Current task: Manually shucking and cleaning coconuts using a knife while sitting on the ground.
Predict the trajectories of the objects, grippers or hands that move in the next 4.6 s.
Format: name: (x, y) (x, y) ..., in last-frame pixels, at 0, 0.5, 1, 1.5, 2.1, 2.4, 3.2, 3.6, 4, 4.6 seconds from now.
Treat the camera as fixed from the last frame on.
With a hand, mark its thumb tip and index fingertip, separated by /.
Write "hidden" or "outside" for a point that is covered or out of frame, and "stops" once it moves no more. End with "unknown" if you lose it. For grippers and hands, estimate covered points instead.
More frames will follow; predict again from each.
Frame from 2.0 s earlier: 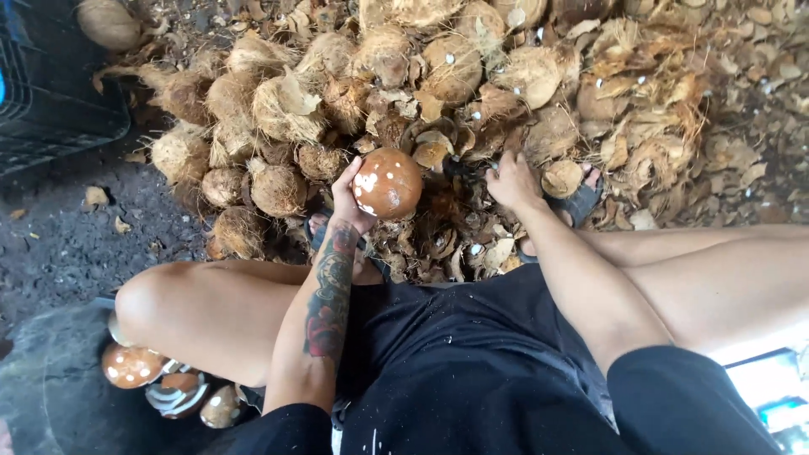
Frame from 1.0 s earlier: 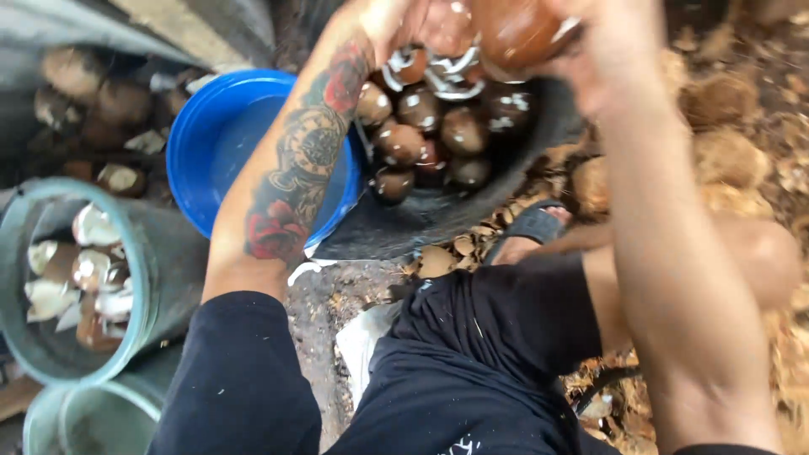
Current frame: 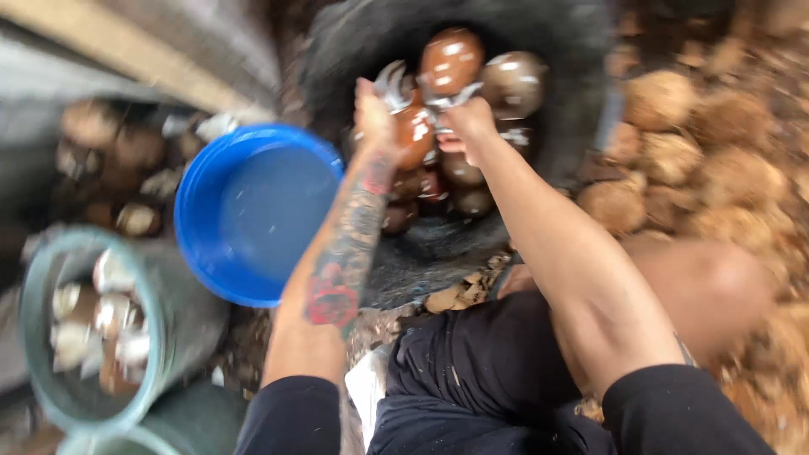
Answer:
tan fibrous coconut: outside outside outside outside outside outside (707, 453) outside outside outside
left hand: (367, 79)/(400, 77) outside outside outside outside/(768, 355) (806, 399)/(792, 378) outside/(739, 449) outside outside/(764, 430) outside/(774, 454)

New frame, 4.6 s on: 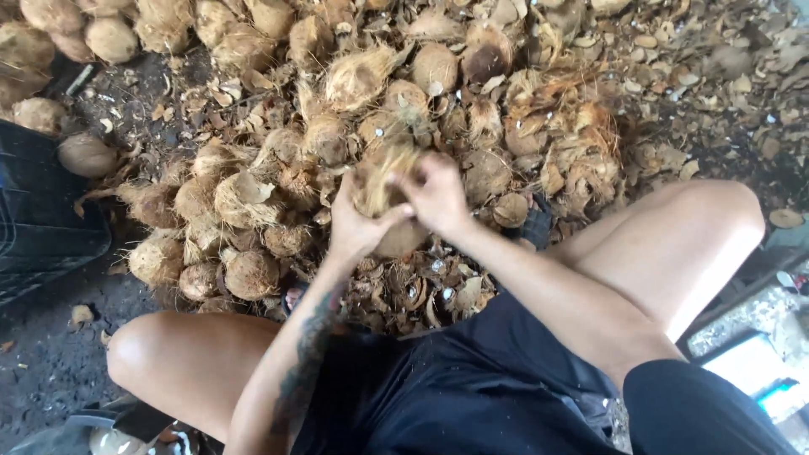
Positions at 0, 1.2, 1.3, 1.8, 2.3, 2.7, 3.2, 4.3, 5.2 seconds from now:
tan fibrous coconut: (389, 190) (427, 200) (457, 191) (584, 168) (582, 146) (464, 196) (425, 212) (340, 232) (337, 232)
curved knife with purple handle: (469, 245) (469, 245) (469, 245) (469, 245) (469, 245) (469, 245) (469, 245) (469, 245) (440, 231)
tuft of coconut husk fiber: hidden (300, 185) (305, 182) (530, 53) hidden hidden hidden hidden hidden
left hand: (409, 212)/(371, 177) (312, 170)/(332, 184) (320, 170)/(334, 184) (540, 71)/(523, 74) (580, 170)/(579, 123) (457, 226)/(464, 152) (419, 218)/(415, 170) (301, 209)/(340, 197) (291, 220)/(330, 204)
right hand: (388, 170)/(402, 184) (512, 96)/(485, 140) (553, 90)/(517, 125) (688, 113)/(649, 143) (669, 95)/(637, 123) (556, 92)/(532, 149) (485, 75)/(478, 91) (467, 213)/(474, 207) (468, 273)/(471, 241)

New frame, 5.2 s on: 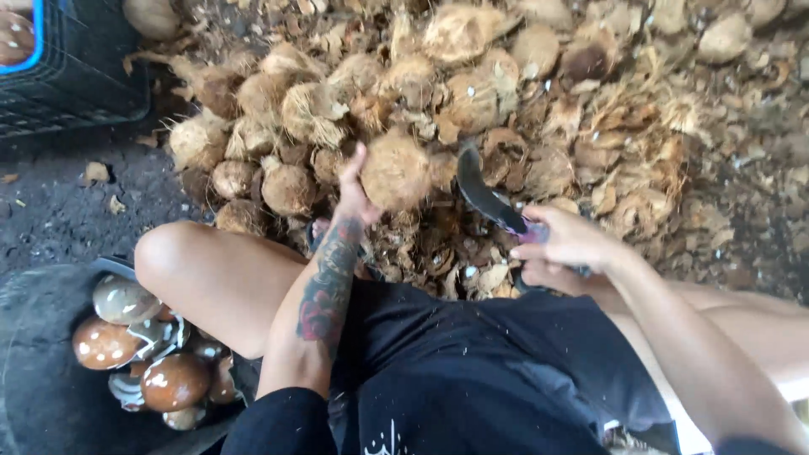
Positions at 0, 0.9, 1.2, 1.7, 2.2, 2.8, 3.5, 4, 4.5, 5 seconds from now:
tan fibrous coconut: (396, 173) (401, 193) (405, 186) (409, 197) (406, 188) (400, 188) (400, 186) (400, 189) (400, 180) (399, 190)
curved knife with purple handle: (496, 206) (450, 225) (462, 220) (467, 224) (473, 238) (480, 217) (522, 186) (513, 201) (487, 199) (481, 213)
left hand: (361, 145)/(395, 145) (380, 162)/(396, 161) (383, 159)/(401, 159) (383, 157)/(411, 160) (375, 157)/(403, 160) (371, 160)/(406, 161) (373, 160)/(396, 159) (370, 165)/(394, 164) (369, 158)/(393, 156) (373, 165)/(393, 166)
right hand: (514, 253)/(520, 226) (457, 278)/(461, 281) (452, 291)/(459, 294) (468, 270)/(474, 286) (469, 280)/(473, 294) (475, 264)/(477, 267) (477, 260)/(481, 270) (478, 255)/(483, 271) (474, 258)/(476, 274) (473, 265)/(475, 282)

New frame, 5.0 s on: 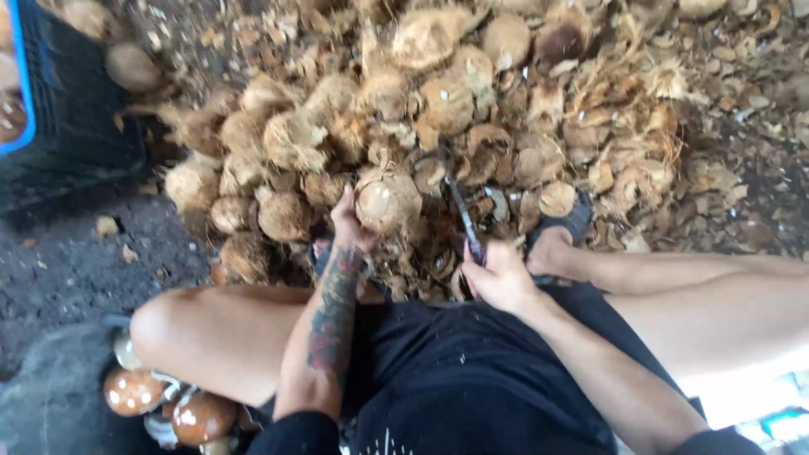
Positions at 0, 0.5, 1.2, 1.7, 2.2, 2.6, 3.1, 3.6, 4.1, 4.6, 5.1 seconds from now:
curved knife with purple handle: (464, 219) (455, 236) (494, 194) (474, 204) (471, 204) (465, 230) (454, 240) (441, 232) (435, 232) (478, 250) (508, 252)
left hand: (357, 183)/(378, 179) (346, 183)/(373, 173) (352, 183)/(382, 176) (353, 177)/(386, 176) (350, 179)/(379, 175) (338, 184)/(370, 175) (357, 178)/(385, 175) (350, 182)/(375, 178) (351, 185)/(375, 176) (367, 175)/(388, 176) (364, 183)/(381, 178)
right hand: (466, 270)/(471, 287) (458, 280)/(467, 294) (470, 274)/(474, 281) (471, 267)/(471, 263) (467, 259)/(474, 273) (460, 279)/(470, 295) (457, 275)/(459, 285) (454, 282)/(459, 289) (449, 277)/(456, 283) (444, 271)/(448, 257) (453, 276)/(456, 278)

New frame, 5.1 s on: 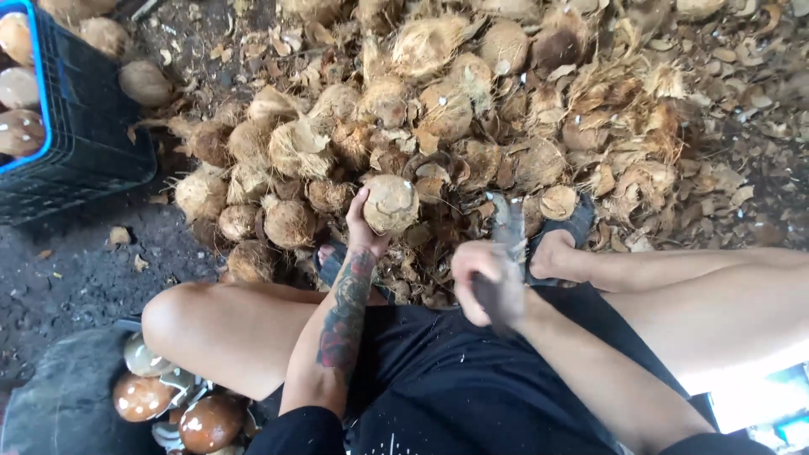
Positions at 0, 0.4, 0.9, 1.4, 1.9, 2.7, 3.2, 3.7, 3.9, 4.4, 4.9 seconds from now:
tan fibrous coconut: (391, 203) (381, 204) (380, 192) (383, 191) (378, 199) (386, 208) (386, 208) (386, 206) (378, 199) (381, 186) (399, 208)
curved knife with purple handle: (506, 253) (423, 220) (446, 205) (455, 210) (437, 218) (421, 228) (439, 219) (445, 231) (447, 230) (450, 237) (423, 243)
left hand: (364, 190)/(381, 185) (356, 189)/(375, 179) (348, 184)/(373, 177) (351, 177)/(378, 175) (345, 177)/(370, 177) (357, 189)/(379, 186) (363, 187)/(381, 184) (356, 191)/(374, 181) (343, 191)/(372, 183) (346, 170)/(377, 163) (375, 181)/(397, 183)
right hand: (452, 278)/(456, 281) (441, 279)/(449, 290) (454, 244)/(459, 257) (457, 247)/(463, 263) (456, 265)/(459, 265) (450, 274)/(453, 275) (440, 270)/(442, 250) (443, 279)/(444, 269) (450, 272)/(457, 285) (448, 273)/(453, 281) (452, 275)/(455, 269)

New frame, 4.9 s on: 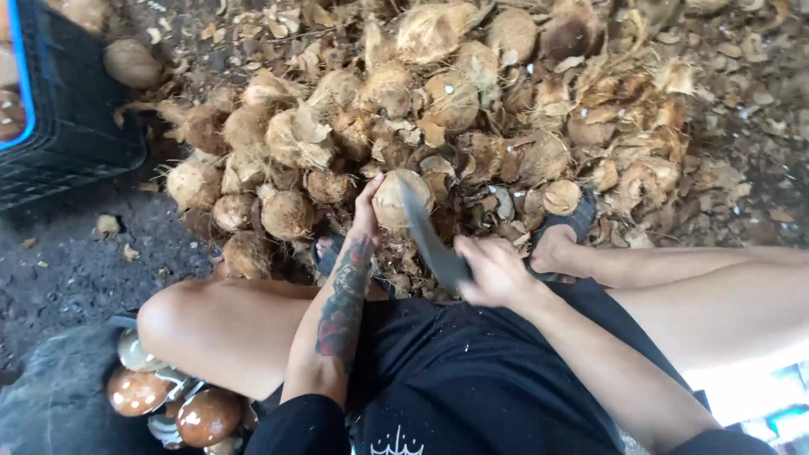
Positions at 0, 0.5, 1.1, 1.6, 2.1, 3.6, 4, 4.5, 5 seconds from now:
tan fibrous coconut: (402, 200) (401, 202) (394, 193) (391, 188) (403, 209) (392, 203) (390, 191) (397, 196) (383, 199)
curved knife with purple handle: (429, 238) (437, 221) (445, 224) (451, 219) (424, 239) (474, 214) (452, 193) (458, 198) (456, 218)
left hand: (379, 172)/(399, 174) (396, 169)/(406, 171) (360, 162)/(390, 161) (354, 170)/(388, 168) (392, 184)/(398, 182) (372, 179)/(392, 181) (362, 172)/(384, 171) (370, 170)/(394, 171) (345, 179)/(381, 169)
right hand: (458, 270)/(462, 264) (465, 267)/(463, 256) (461, 271)/(464, 259) (463, 272)/(467, 271) (453, 279)/(452, 267) (461, 269)/(463, 273) (466, 249)/(470, 254) stops

